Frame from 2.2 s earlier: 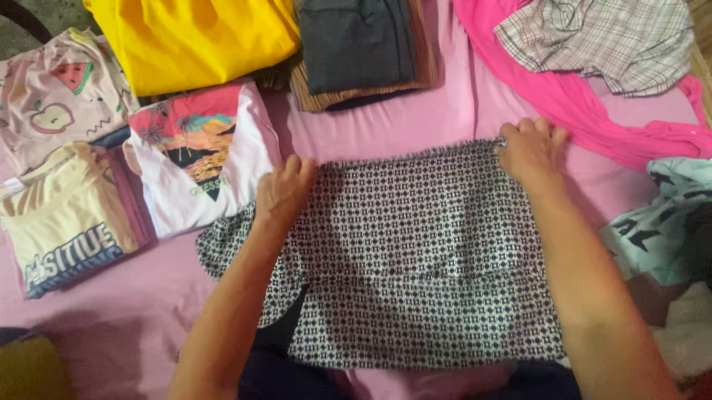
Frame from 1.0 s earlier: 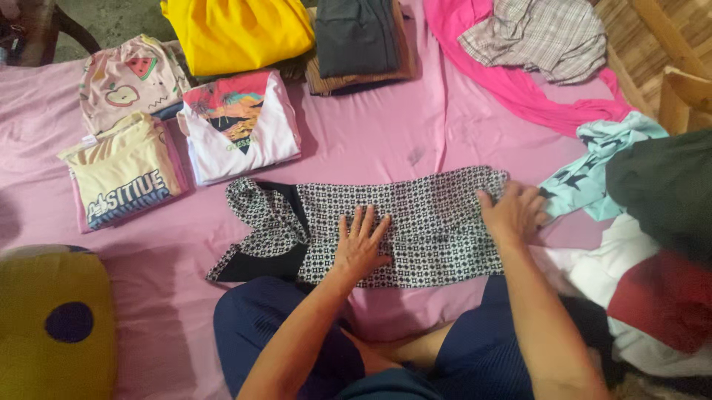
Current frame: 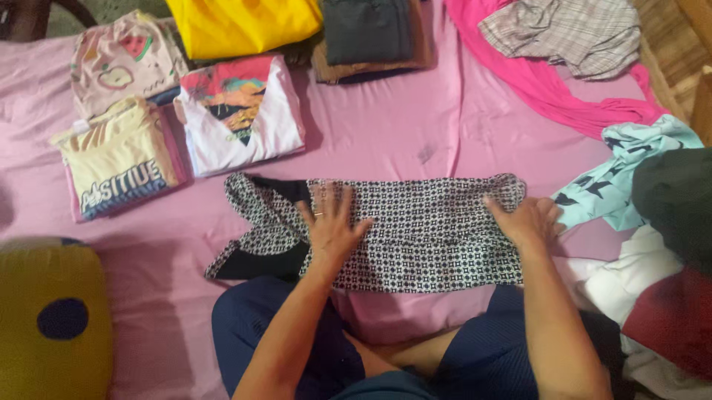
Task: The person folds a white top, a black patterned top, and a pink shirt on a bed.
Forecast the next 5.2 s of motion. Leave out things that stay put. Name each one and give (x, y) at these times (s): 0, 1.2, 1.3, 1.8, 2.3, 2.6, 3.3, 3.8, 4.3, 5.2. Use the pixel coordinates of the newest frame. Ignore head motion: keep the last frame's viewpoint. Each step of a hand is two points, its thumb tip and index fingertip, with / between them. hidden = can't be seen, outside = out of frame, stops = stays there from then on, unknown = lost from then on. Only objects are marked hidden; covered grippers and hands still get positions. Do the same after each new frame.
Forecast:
black and white patterned top: (376, 236) (404, 233) (404, 232) (390, 231) (385, 224) (387, 224) (397, 228) (404, 231) (401, 237) (407, 233)
left hand: (372, 221)/(345, 186) (424, 230)/(414, 201) (407, 228)/(401, 202) (445, 237)/(434, 211) (424, 212)/(428, 192) (442, 228)/(442, 200) (365, 211)/(371, 184) (300, 209)/(305, 187) (319, 221)/(319, 206) (313, 215)/(312, 199)
right hand: (484, 200)/(530, 203) (469, 191)/(479, 172) (460, 190)/(467, 176) (501, 222)/(517, 214) (492, 244)/(505, 230) (482, 249)/(494, 230) (478, 227)/(494, 222) (358, 217)/(343, 197) (340, 237)/(332, 201) (338, 239)/(333, 198)

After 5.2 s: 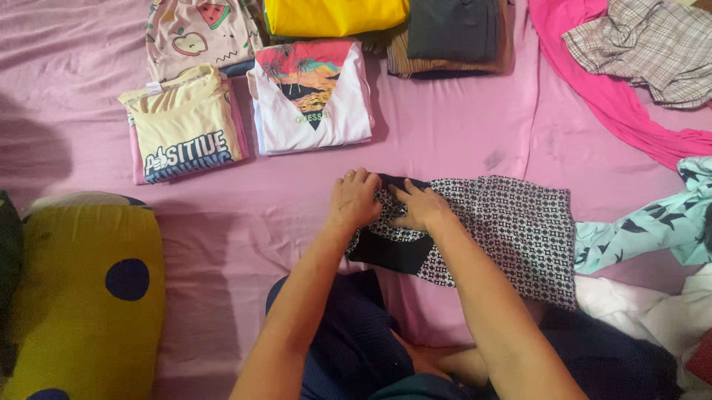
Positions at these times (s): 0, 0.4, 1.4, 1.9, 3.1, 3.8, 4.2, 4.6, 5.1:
black and white patterned top: (467, 231) (468, 234) (463, 230) (451, 234) (398, 228) (485, 187) (452, 196) (461, 200) (463, 189)
left hand: (373, 199)/(375, 183) (371, 206)/(371, 201) (367, 194)/(355, 176) (407, 206)/(413, 185) (353, 198)/(343, 181) (382, 147)/(438, 155) (385, 187)/(385, 185) (426, 170)/(404, 164) (420, 148)/(390, 143)
right hand: (392, 226)/(390, 185) (393, 227)/(390, 187) (393, 226)/(394, 180) (535, 231)/(571, 228) (437, 213)/(460, 204) (438, 191)/(433, 171) (422, 260)/(414, 237) (481, 192)/(492, 191) (477, 185)/(511, 185)

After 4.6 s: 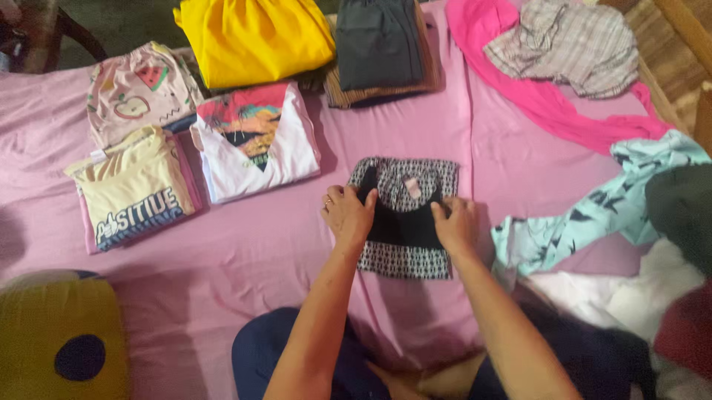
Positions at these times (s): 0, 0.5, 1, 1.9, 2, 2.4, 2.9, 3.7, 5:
black and white patterned top: (404, 218) (403, 207) (382, 228) (242, 137) (244, 133) (256, 147) (252, 155) stops
bright pink shirt: (540, 102) (540, 102) (540, 102) (540, 102) (540, 102) (540, 102) (540, 102) (540, 102) (416, 274)
left hand: (374, 193)/(354, 191) (365, 174)/(337, 174) (348, 190)/(350, 191) (257, 133)/(237, 116) (256, 135)/(238, 119) (260, 141)/(240, 126) (392, 240)/(391, 216) (492, 254)/(495, 200) (365, 228)/(368, 222)
right hand: (434, 205)/(446, 201) (429, 199)/(462, 192) (413, 206)/(418, 179) (262, 137)/(265, 114) (263, 135)/(265, 114) (281, 160)/(283, 133) (391, 250)/(388, 224) (535, 195)/(546, 189) (503, 232)/(515, 194)

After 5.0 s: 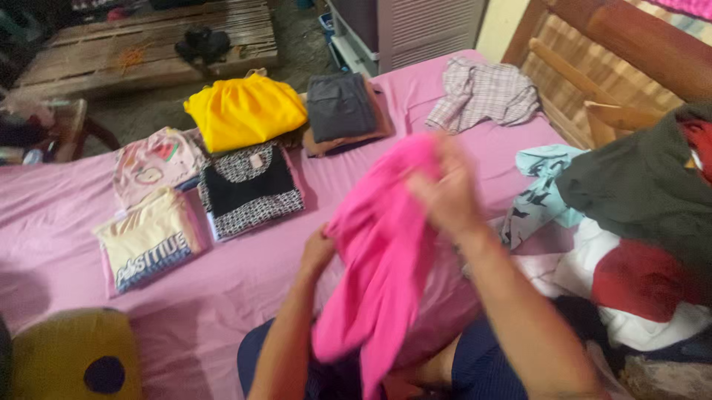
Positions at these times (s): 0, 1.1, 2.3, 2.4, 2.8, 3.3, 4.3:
bright pink shirt: (380, 250) (378, 242) (391, 278) (392, 279) (399, 279) (400, 281) (386, 281)
left hand: (342, 232)/(345, 231) (307, 192)/(334, 195) (344, 229)/(342, 215) (360, 233)/(356, 221) (357, 239)/(352, 228) (373, 244)/(362, 227) (366, 246)/(353, 218)
right hand: (412, 177)/(411, 150) (405, 214)/(410, 208) (382, 258)/(387, 234) (389, 260)/(391, 242) (386, 256)/(380, 238) (397, 251)/(396, 230) (384, 251)/(381, 232)

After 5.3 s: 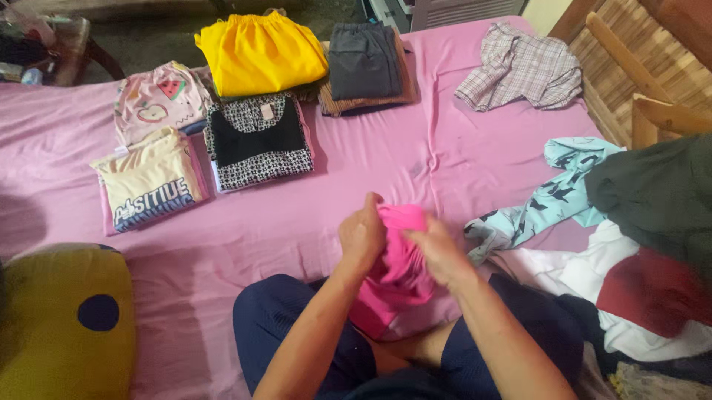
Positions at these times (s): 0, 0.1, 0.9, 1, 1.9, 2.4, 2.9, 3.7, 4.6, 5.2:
bright pink shirt: (397, 264) (391, 268) (392, 252) (403, 250) (389, 242) (391, 254) (395, 263) (393, 259) (574, 247) (615, 279)
left hand: (378, 217)/(377, 200) (379, 204)/(373, 182) (385, 205)/(375, 180) (402, 212)/(387, 188) (371, 197)/(365, 174) (372, 215)/(368, 190) (385, 234)/(374, 224) (382, 235)/(373, 223) (594, 227)/(607, 221) (619, 237)/(639, 221)
right hand: (402, 228)/(396, 216) (395, 239)/(394, 222) (412, 214)/(421, 196) (422, 204)/(429, 191) (393, 228)/(394, 208) (395, 225)/(400, 212) (399, 233)/(407, 222) (398, 236)/(409, 224) (625, 230)/(613, 213) (661, 284)/(680, 269)

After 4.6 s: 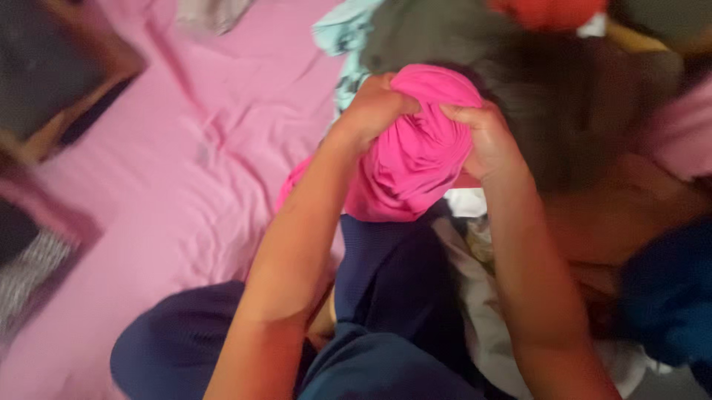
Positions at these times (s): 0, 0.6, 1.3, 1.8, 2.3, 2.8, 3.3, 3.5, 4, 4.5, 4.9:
bright pink shirt: (412, 144) (462, 151) (465, 122) (468, 120) (459, 142) (457, 131) (467, 121) (474, 132) (499, 76) (504, 73) (471, 94)
left hand: (418, 106)/(427, 88) (446, 100)/(453, 70) (501, 48)/(521, 72) (460, 77)/(465, 56) (513, 121)/(520, 11) (515, 106)/outside (472, 69)/(491, 45) (494, 89)/(506, 44) (457, 15)/(480, 16) outside (474, 24)/outside
right hand: (443, 103)/(425, 83) (500, 135)/(509, 104) (540, 84)/(535, 72) outside/(678, 24) (588, 58)/(573, 52) (507, 79)/(528, 79) (547, 71)/(577, 26) (523, 96)/(543, 45) (609, 69)/(654, 47) (613, 13)/outside (524, 19)/outside

